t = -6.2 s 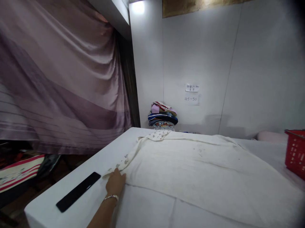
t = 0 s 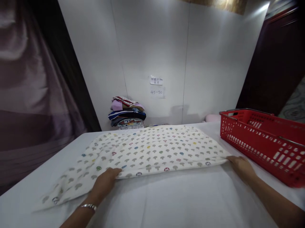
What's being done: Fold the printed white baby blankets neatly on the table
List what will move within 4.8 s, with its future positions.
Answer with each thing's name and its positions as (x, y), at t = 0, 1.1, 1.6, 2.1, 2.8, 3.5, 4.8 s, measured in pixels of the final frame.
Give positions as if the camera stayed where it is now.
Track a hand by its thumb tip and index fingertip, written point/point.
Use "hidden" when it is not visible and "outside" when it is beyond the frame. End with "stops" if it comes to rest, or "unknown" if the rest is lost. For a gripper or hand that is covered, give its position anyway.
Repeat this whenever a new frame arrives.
white mushroom-print baby blanket: (148, 151) (140, 167) (141, 164) (136, 170) (137, 184) (134, 189) (136, 186)
right hand: (232, 162)/(226, 159) (220, 149)/(222, 151) (197, 183)/(193, 182) (210, 150)/(207, 150) (180, 183)/(178, 186) (181, 185)/(176, 182) (181, 190)/(173, 176)

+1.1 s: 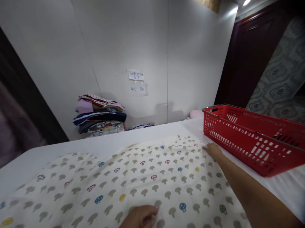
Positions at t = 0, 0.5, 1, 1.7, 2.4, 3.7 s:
white mushroom-print baby blanket: (117, 184) (109, 191) (110, 190) (102, 224) outside outside
right hand: (204, 147)/(206, 149) (183, 202)/(179, 199) (195, 151)/(192, 150) (163, 205)/(161, 209) (164, 210)/(158, 204) (163, 218)/(154, 200)

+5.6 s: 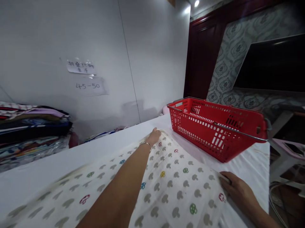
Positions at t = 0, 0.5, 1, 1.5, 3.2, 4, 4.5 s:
white mushroom-print baby blanket: (114, 181) (98, 201) outside outside outside outside outside
right hand: (221, 178)/(218, 176) (220, 175)/(219, 171) (181, 188)/(179, 176) (128, 161)/(127, 160) (143, 142)/(143, 144) (154, 137)/(153, 136) unknown

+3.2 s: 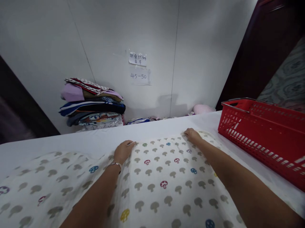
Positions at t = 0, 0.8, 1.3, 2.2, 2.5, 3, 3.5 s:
right hand: (186, 134)/(184, 136) (196, 133)/(193, 131) unknown

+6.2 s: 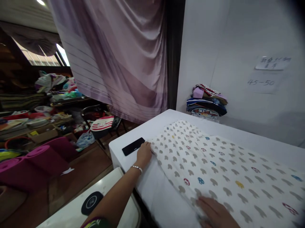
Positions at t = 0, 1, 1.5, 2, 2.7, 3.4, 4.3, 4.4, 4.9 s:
white mushroom-print baby blanket: (234, 177) (233, 175) (238, 178) (236, 171) (258, 190) (245, 182) (252, 184) stops
left hand: (149, 149)/(152, 145) (150, 135)/(149, 134) (168, 125)/(165, 127) (182, 147)/(186, 149) (193, 148)/(194, 146) (191, 135)/(185, 133) (206, 149)/(206, 152) (208, 151)/(207, 156) (211, 154)/(212, 157)

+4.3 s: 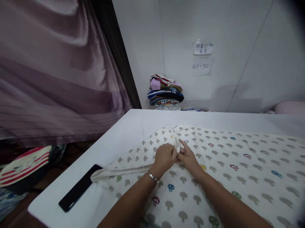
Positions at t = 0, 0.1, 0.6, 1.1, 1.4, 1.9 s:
white mushroom-print baby blanket: (212, 168) (211, 167) (212, 169) (212, 169) (207, 167) (193, 161)
left hand: (172, 149)/(173, 152) (174, 151)/(175, 156) (177, 154)/(178, 157) (171, 161)/(177, 152) (144, 131)/(148, 128) (133, 117)/(133, 116)
right hand: (176, 154)/(179, 140) (175, 155)/(179, 140) (176, 158)/(178, 141) (178, 159)/(177, 140) (177, 158)/(174, 143) (183, 149)/(179, 144)

